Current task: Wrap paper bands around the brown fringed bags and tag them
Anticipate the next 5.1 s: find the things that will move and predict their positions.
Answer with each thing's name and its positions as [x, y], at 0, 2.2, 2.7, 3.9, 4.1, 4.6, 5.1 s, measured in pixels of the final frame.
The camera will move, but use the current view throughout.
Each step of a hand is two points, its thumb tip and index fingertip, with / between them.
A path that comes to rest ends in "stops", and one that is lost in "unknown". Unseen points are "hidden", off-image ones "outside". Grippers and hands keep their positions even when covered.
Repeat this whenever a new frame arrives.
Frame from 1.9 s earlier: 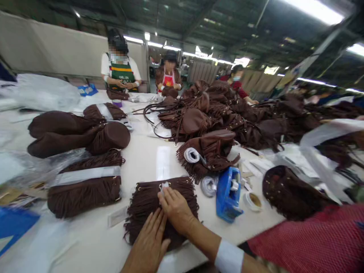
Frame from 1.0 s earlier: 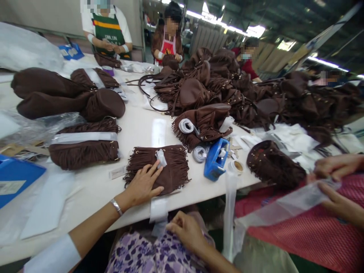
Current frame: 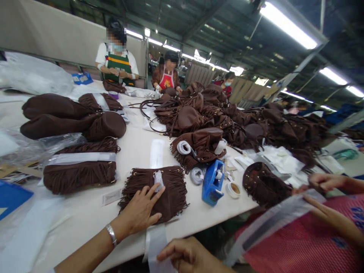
translucent white paper band: [158, 246] [159, 262] [162, 268] outside outside outside [160, 230]
left hand: [159, 213]/[165, 188] [156, 208]/[162, 195] [156, 209]/[162, 196] [159, 217]/[162, 190] [159, 216]/[163, 195] stops
right hand: [173, 268]/[160, 260] outside outside outside outside outside [170, 216]/[168, 217]

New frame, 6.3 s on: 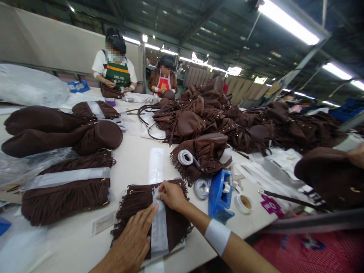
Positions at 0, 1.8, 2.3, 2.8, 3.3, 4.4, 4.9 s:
translucent white paper band: [159, 226] [160, 195] [159, 193] [159, 197] [159, 197] [158, 208] [157, 207]
right hand: [158, 198]/[161, 192] [159, 152]/[159, 150] [158, 151]/[159, 150] [156, 149]/[156, 146] [158, 146]/[158, 147] [157, 234]/[152, 229] [155, 234]/[150, 228]

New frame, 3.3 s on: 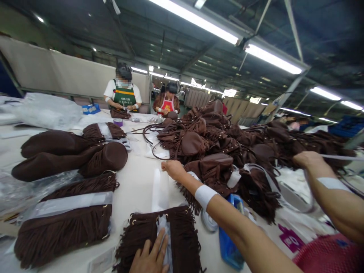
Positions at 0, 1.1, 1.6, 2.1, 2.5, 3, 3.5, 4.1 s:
translucent white paper band: [164, 230] [164, 246] [163, 244] [164, 251] [163, 250] [164, 255] stops
left hand: [154, 260]/[168, 239] [157, 269]/[163, 263] [153, 263]/[166, 248] [154, 259]/[161, 236] [151, 257]/[161, 233] [153, 251]/[158, 241] [154, 250]/[160, 238] [163, 239]/[164, 244]
right hand: [164, 169]/[163, 170] outside outside outside outside outside [172, 272]/[167, 270] [176, 268]/[171, 268]

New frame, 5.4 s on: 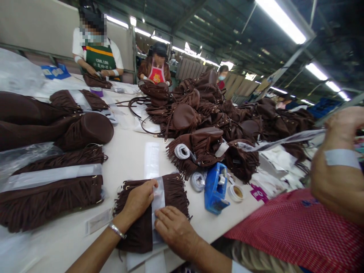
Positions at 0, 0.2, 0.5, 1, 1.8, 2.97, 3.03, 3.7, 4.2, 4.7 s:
translucent white paper band: [158, 205] [158, 204] [158, 204] [158, 204] [158, 198] [160, 204] [161, 205] [160, 211] stops
piece of clear tape: hidden hidden hidden hidden hidden hidden hidden [226, 194] [227, 206] [220, 215]
left hand: [150, 193]/[156, 188] [152, 193]/[156, 191] [153, 194]/[156, 193] [155, 198]/[157, 196] [154, 206]/[155, 190] [158, 205]/[156, 189] stops
right hand: [157, 228]/[156, 226] [157, 228]/[156, 226] [157, 228]/[156, 226] [156, 231]/[156, 228] [154, 180]/[153, 178] [162, 180]/[164, 169] [165, 182]/[167, 170] [226, 195]/[225, 202] [224, 208]/[225, 213] [219, 211]/[218, 215]

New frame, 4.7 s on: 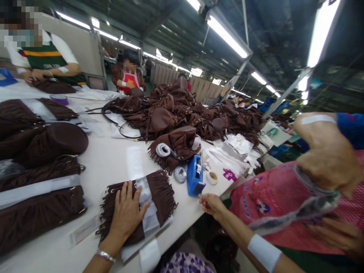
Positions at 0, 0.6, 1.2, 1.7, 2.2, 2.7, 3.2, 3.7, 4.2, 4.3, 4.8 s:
translucent white paper band: [147, 206] [146, 206] [143, 205] [144, 206] [146, 207] [147, 208] [147, 205] [148, 203] [148, 197] [147, 201] [149, 205]
piece of clear tape: [200, 196] [149, 220] [147, 219] hidden hidden hidden hidden hidden hidden hidden hidden
left hand: [146, 202]/[140, 188] [144, 203]/[139, 188] [142, 204]/[137, 189] [145, 208]/[137, 189] [146, 209]/[138, 188] [147, 209]/[140, 189] [146, 207]/[143, 187] [136, 188]/[134, 176] [132, 187]/[128, 172] [133, 187]/[128, 173] [140, 194]/[138, 201]
right hand: [199, 194]/[198, 197] [149, 219]/[150, 219] [145, 224]/[146, 226] unknown

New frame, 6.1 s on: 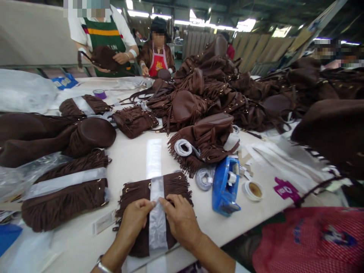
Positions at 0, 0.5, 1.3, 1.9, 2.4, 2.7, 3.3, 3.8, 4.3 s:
piece of clear tape: hidden hidden [232, 199] [231, 210] [223, 238] [158, 236] [160, 220] [159, 225] [157, 227]
right hand: [168, 211]/[160, 199] [172, 217]/[165, 206] [237, 204]/[235, 205] [232, 211]/[234, 215] [217, 223]/[220, 229] [157, 235]/[164, 233] [160, 233]/[160, 223] [159, 232]/[168, 234] [158, 236]/[163, 232]

